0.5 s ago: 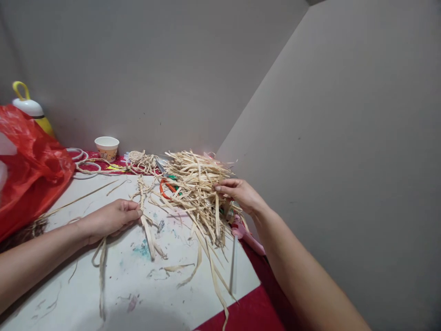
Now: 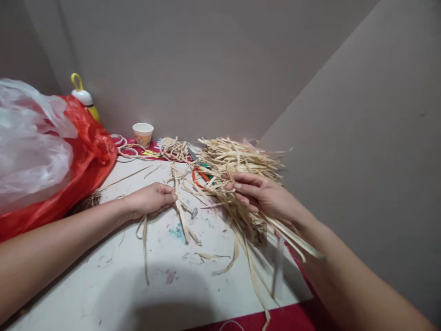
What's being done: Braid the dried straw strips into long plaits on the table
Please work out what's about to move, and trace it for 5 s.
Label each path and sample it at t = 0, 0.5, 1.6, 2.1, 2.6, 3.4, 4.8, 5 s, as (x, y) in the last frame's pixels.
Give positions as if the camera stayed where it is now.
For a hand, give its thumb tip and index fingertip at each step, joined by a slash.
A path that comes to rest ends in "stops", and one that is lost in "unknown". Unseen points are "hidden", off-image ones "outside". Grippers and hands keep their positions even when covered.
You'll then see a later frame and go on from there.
long folded straw strip: (276, 223) (211, 237) (205, 237) (208, 236) (210, 233) (209, 234) (198, 228) (198, 229)
right hand: (229, 187)/(224, 179) (184, 201)/(187, 205) (180, 202)/(178, 202) (180, 202)/(187, 211) (181, 202)/(188, 210) (189, 206)/(187, 203) (180, 206)/(182, 205) (181, 205)/(182, 204)

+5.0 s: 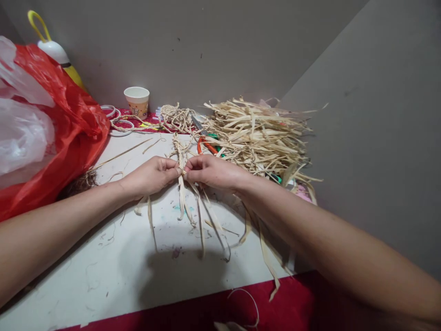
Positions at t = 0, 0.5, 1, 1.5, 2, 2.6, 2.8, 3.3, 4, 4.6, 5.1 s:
long folded straw strip: (205, 204) (210, 203) (211, 203) (210, 204) (209, 203) (214, 202) (213, 202) (211, 204) (206, 212) (198, 227) (165, 203)
right hand: (186, 179)/(187, 178) (186, 177)/(189, 187) (185, 174)/(192, 187) (189, 177)/(195, 187) (188, 180)/(197, 185) (189, 176)/(197, 187) (189, 178)/(197, 188) (185, 180)/(192, 191) (184, 184)/(189, 199) (180, 188)/(187, 196) (182, 180)/(184, 174)

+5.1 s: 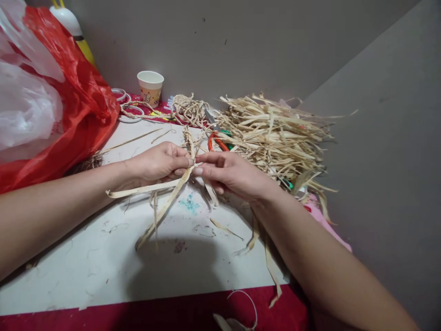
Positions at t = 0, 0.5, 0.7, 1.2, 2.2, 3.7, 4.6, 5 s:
long folded straw strip: (172, 196) (174, 203) (174, 205) (171, 203) hidden hidden hidden hidden
left hand: (199, 166)/(186, 173) (193, 173)/(188, 183) (192, 173)/(187, 182) (191, 173)/(187, 183) (198, 175)/(194, 187) (197, 165)/(196, 170) (195, 171)/(190, 177) (196, 173)/(190, 181)
right hand: (193, 173)/(194, 167) (192, 178)/(199, 186) (192, 179)/(198, 187) (197, 174)/(204, 184) (190, 173)/(193, 183) (193, 166)/(200, 175) (197, 175)/(203, 186) (200, 176)/(206, 186)

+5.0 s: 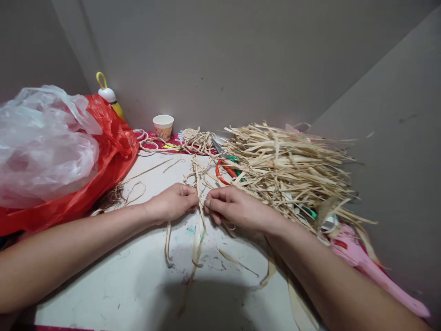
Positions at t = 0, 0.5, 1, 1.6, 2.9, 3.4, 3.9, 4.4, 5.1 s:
right hand: (206, 204)/(212, 215) (197, 218)/(204, 231) (207, 187)/(211, 201) (202, 204)/(213, 214) (197, 199)/(199, 208) (195, 201)/(198, 211) (197, 206)/(198, 217) (202, 207)/(208, 219) (198, 213)/(200, 228)

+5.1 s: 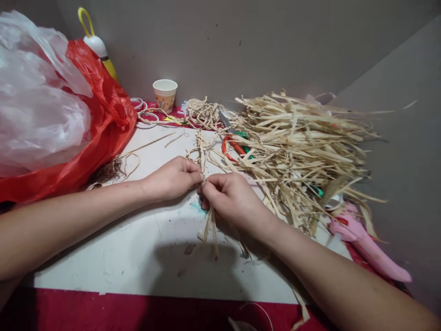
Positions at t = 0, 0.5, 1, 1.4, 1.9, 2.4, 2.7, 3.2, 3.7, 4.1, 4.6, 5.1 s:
partly braided straw plait: (203, 178) (204, 177) (208, 173) (207, 176) (207, 174) (207, 172) (205, 176) (205, 169) (204, 174) stops
left hand: (205, 180)/(199, 190) (208, 177)/(203, 185) (216, 179)/(205, 187) (210, 181)/(206, 191) unknown
right hand: (203, 188)/(204, 203) (205, 189)/(223, 212) (205, 176)/(210, 190) (206, 180)/(211, 193) (204, 179)/(219, 187) (205, 179)/(220, 188) (202, 180)/(204, 187) (203, 178)/(205, 187) (200, 185)/(203, 194) (206, 189)/(214, 195) (197, 188)/(195, 199) (194, 203)/(204, 220)

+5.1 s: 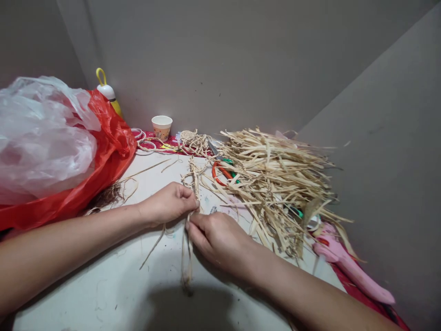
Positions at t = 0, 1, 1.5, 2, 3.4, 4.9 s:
thin dried straw strip: hidden hidden (270, 136) (284, 134) outside outside
right hand: (190, 227)/(200, 244) outside/(306, 47) (272, 130)/(278, 133) (287, 133)/(278, 133) outside outside

